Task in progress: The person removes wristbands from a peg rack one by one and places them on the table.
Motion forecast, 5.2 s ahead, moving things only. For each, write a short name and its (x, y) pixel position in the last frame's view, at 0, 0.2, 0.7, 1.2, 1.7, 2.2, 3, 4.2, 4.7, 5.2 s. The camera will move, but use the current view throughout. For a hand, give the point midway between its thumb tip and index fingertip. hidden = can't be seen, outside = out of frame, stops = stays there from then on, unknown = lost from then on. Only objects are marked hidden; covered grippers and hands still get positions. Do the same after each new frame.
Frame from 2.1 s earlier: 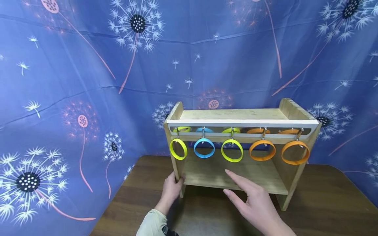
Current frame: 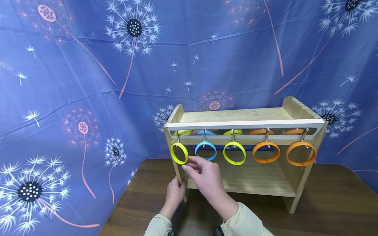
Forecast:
yellow-green wristband: (180, 153) (179, 154) (180, 153) (179, 156) (196, 168) (229, 180) (282, 201) (297, 225) stops
right hand: (187, 165) (187, 164) (188, 161) (189, 161) (207, 174) (242, 187) (299, 209) (313, 234) (314, 227) (301, 214)

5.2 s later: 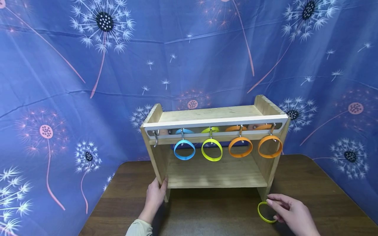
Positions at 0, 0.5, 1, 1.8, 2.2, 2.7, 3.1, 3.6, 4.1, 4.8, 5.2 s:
blue wristband: (184, 150) (184, 150) (184, 150) (184, 150) (184, 150) (184, 150) (184, 150) (183, 151) (184, 151) (186, 161) (199, 168)
right hand: (272, 201) (254, 191) (236, 185) (211, 176) (203, 172) (196, 163) (194, 161) (192, 161) (194, 159) (199, 162) (212, 168)

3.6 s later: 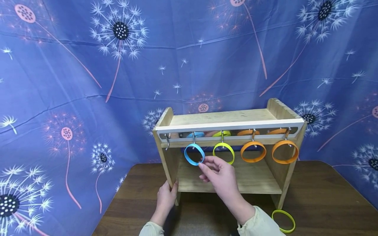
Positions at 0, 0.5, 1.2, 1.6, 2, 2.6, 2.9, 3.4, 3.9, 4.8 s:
blue wristband: (194, 155) (195, 155) (197, 165) (210, 172) (224, 178) (257, 190) (274, 199) (297, 215) (309, 232) hidden
right hand: (203, 164) (205, 162) (210, 166) (223, 173) (239, 180) (272, 194) (289, 204) (314, 219) outside unknown

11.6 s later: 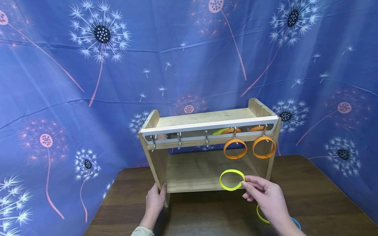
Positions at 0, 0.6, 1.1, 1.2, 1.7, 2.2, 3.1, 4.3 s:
yellow-green wristband: (232, 180) (245, 196) (249, 211) (250, 214) (252, 222) stops
right hand: (248, 184) (261, 199) (263, 215) (264, 219) (267, 229) (268, 231) (263, 204) (251, 173)

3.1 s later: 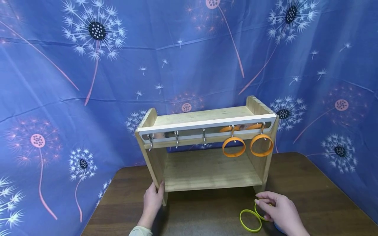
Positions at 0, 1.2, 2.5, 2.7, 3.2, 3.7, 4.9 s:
orange wristband: (234, 147) (234, 147) (232, 147) (233, 148) (233, 151) (238, 163) (252, 205)
right hand: (261, 202) (249, 171) (245, 156) (246, 156) (248, 157) (255, 167) (267, 210)

